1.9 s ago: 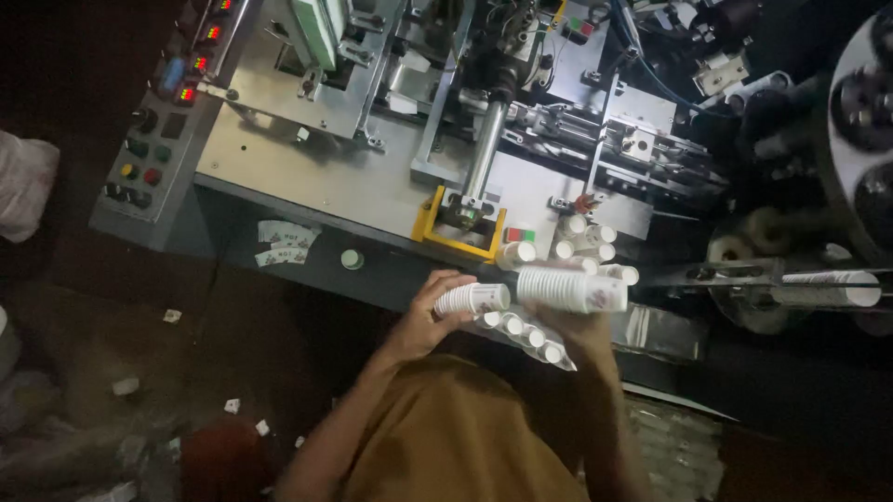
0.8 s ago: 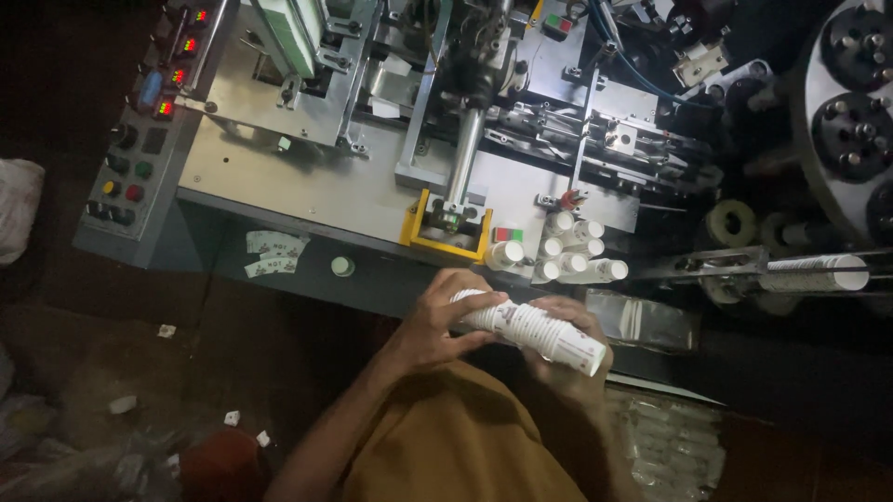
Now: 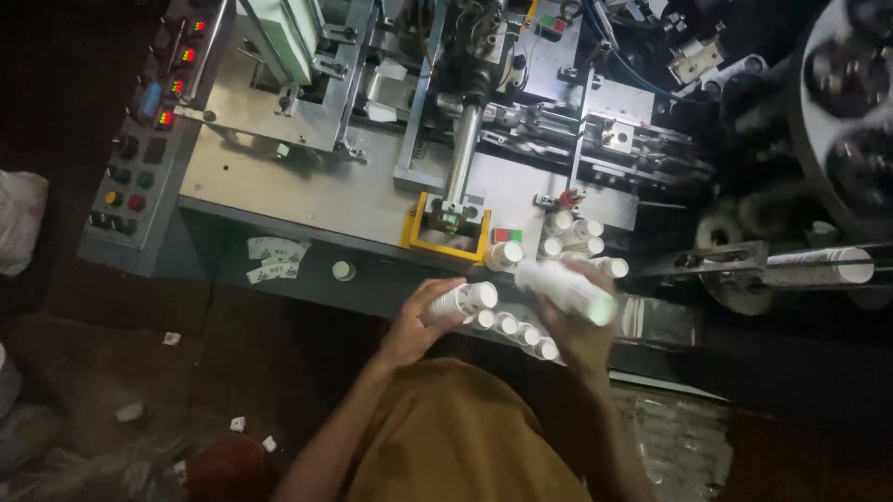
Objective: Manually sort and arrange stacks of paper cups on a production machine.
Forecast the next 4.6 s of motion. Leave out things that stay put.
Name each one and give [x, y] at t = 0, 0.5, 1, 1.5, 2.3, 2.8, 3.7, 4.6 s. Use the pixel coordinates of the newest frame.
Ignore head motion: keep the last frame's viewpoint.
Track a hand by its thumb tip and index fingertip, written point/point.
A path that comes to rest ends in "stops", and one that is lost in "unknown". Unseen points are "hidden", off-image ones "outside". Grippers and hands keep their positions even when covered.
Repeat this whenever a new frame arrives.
stack of white printed paper cups: [558, 290] [504, 308] [495, 323] [488, 332] [483, 332] [526, 354] [540, 381] [571, 299]
left hand: [462, 318]/[462, 281] [474, 331]/[472, 281] [475, 302]/[440, 243] [474, 307]/[464, 263] [435, 290]/[456, 265] [475, 305]/[492, 296] [474, 339]/[489, 316] [449, 300]/[471, 296]
right hand: [534, 293]/[570, 265] [502, 336]/[506, 289] [491, 362]/[530, 317] [488, 365]/[527, 323] [473, 373]/[516, 338] [481, 343]/[504, 305] [488, 362]/[507, 332] [516, 286]/[538, 257]

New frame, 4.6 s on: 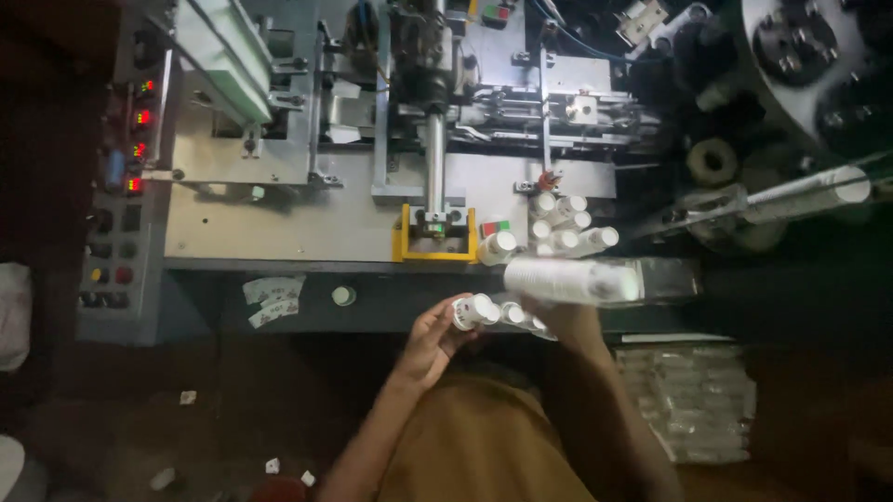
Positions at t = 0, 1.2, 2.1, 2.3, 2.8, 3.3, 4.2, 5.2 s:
stack of white printed paper cups: [565, 280] [551, 264] stops
short stack of white paper cups: [497, 247] [497, 247] [500, 286] [491, 357] [421, 415] [259, 411] hidden hidden
long stack of white printed paper cups: [808, 195] [808, 195] [808, 195] [808, 195] hidden hidden [805, 203] [617, 403]
left hand: [448, 307]/[469, 298] [555, 306]/[530, 282] [520, 289]/[488, 274] [516, 357]/[482, 345] [440, 422]/[412, 415] [292, 404]/[258, 415] [533, 394]/[522, 376] [527, 334]/[571, 320]
right hand: [511, 280]/[525, 246] [553, 274]/[562, 249] [553, 271]/[591, 237] [552, 267]/[579, 237] [603, 281]/[592, 266] unknown

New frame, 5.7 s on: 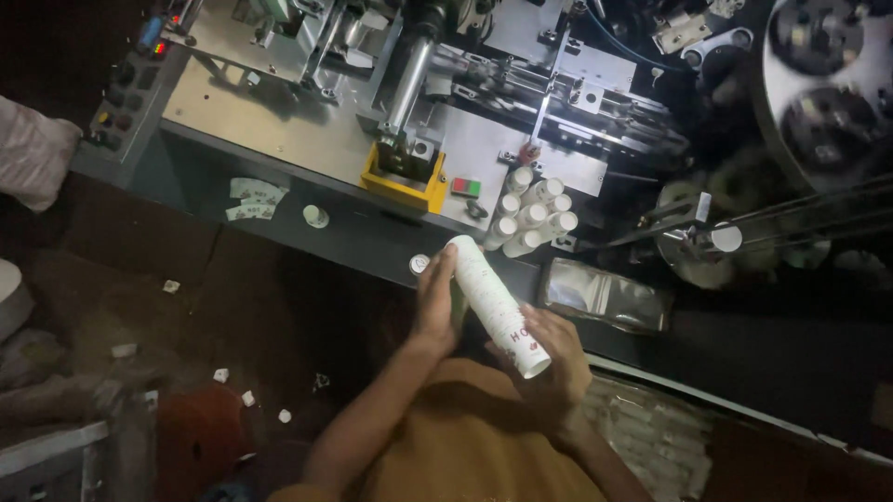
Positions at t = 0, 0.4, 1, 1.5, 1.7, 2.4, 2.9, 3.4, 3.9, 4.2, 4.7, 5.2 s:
long stack of white printed paper cups: [497, 307] [488, 300] [494, 297] [520, 303] [529, 313] [530, 331] [538, 345] [547, 345] [560, 331] [558, 324] [473, 216] [475, 270]
left hand: [441, 250]/[467, 247] [432, 259]/[448, 249] [421, 265]/[436, 246] [454, 313]/[457, 276] [465, 322]/[473, 290] [482, 339]/[490, 298] [488, 348]/[490, 299] [491, 349]/[483, 303] [450, 312]/[471, 291] [458, 320]/[469, 297] [411, 305]/[418, 291] [423, 301]/[429, 280]
right hand: [489, 345]/[531, 320] [495, 338]/[525, 307] [509, 333]/[536, 298] [559, 314]/[561, 294] [533, 326]/[544, 293] [507, 342]/[535, 305] [509, 349]/[554, 320] [512, 355]/[560, 321] [524, 333]/[551, 304] [519, 329]/[544, 298] [452, 227]/[469, 196] [463, 286]/[466, 257]

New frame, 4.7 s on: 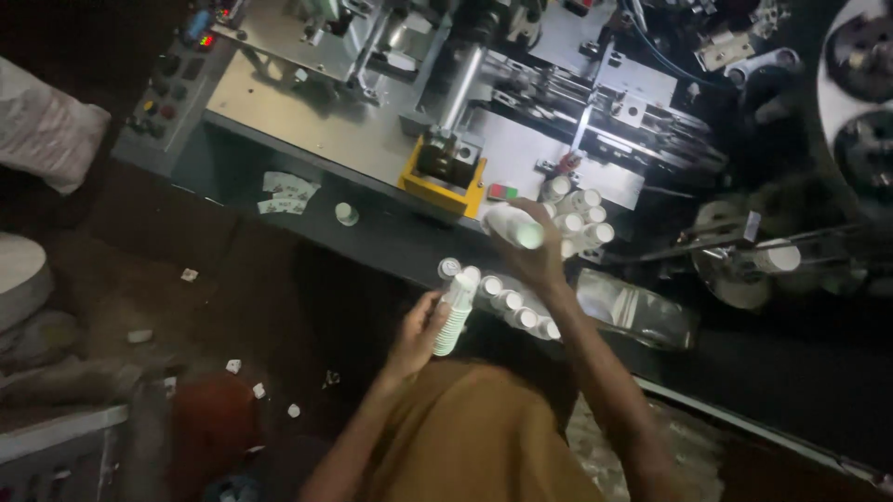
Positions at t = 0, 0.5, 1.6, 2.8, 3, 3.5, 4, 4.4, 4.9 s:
long stack of white printed paper cups: [513, 226] [511, 279] [554, 308] [519, 269] [521, 288] [537, 293] [501, 206] [520, 277] [542, 281]
left hand: [451, 311]/[456, 298] [466, 307]/[470, 287] [501, 333]/[497, 288] [465, 311]/[460, 275] [482, 314]/[474, 275] [479, 317]/[471, 279] [452, 296]/[446, 262] [467, 306]/[457, 269] [480, 311]/[474, 271]
right hand: [497, 236]/[517, 206] [506, 295]/[509, 266] [531, 323]/[550, 287] [501, 286]/[510, 255] [500, 307]/[509, 273] [518, 305]/[541, 272] [484, 219]/[503, 189] [496, 295]/[510, 257] [523, 297]/[542, 258]

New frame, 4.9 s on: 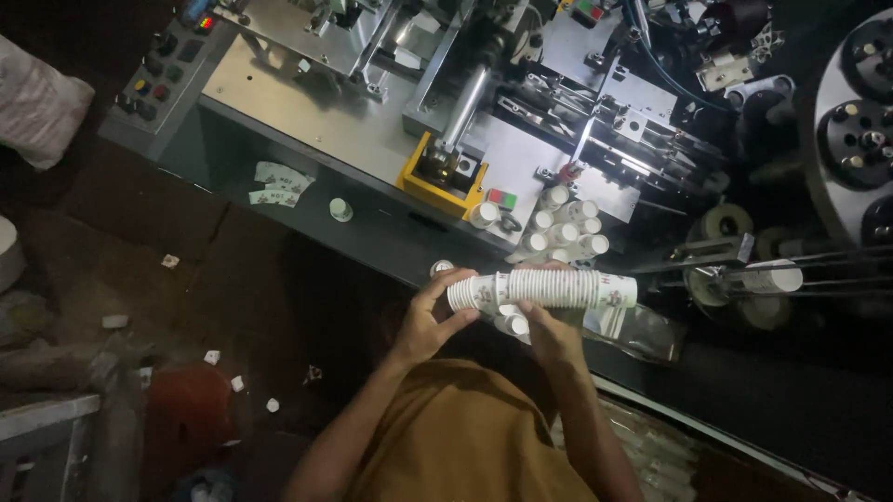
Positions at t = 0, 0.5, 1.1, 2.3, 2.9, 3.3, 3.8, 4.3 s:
long stack of white printed paper cups: [541, 290] [548, 297] [558, 304] [548, 311] [506, 211] [529, 269] [513, 209] [534, 275]
left hand: [478, 317]/[473, 276] [475, 315]/[474, 284] [476, 320]/[472, 282] [488, 308]/[473, 275] [456, 300]/[446, 265] [465, 299]/[458, 265] [450, 283]/[455, 257] [464, 275]/[490, 272]
right hand: [521, 305]/[541, 267] [520, 312]/[543, 278] [533, 319]/[552, 280] [500, 310]/[530, 283] [494, 227]/[511, 198] [493, 283]/[505, 247] [495, 222]/[510, 196] [496, 302]/[507, 265]

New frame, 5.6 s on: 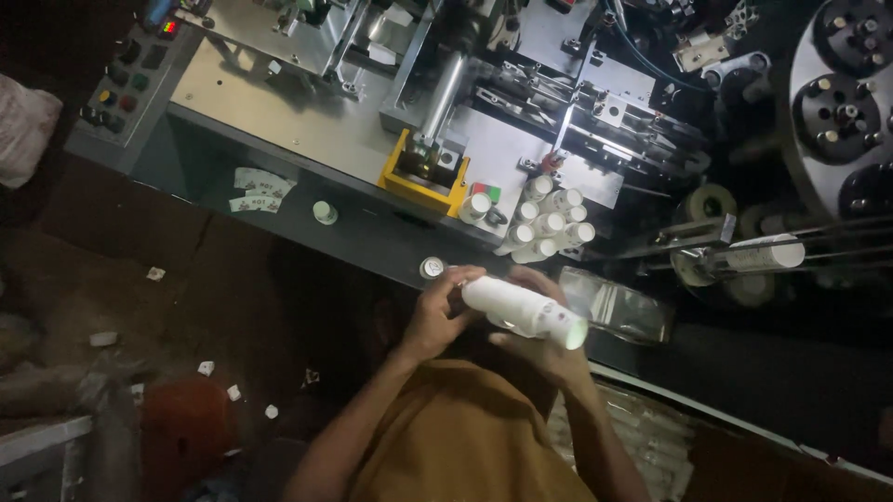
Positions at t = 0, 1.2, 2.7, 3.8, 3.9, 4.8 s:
long stack of white printed paper cups: [523, 310] [527, 322] [490, 251] [491, 207] [505, 223] [498, 309]
left hand: [485, 316]/[481, 277] [477, 304]/[482, 270] [441, 301]/[428, 262] [435, 296]/[431, 261] [437, 297]/[431, 260] [488, 301]/[474, 263]
right hand: [492, 337]/[518, 279] [525, 352]/[562, 311] [491, 249]/[503, 223] [480, 220]/[496, 189] [485, 238]/[502, 206] [491, 341]/[526, 307]

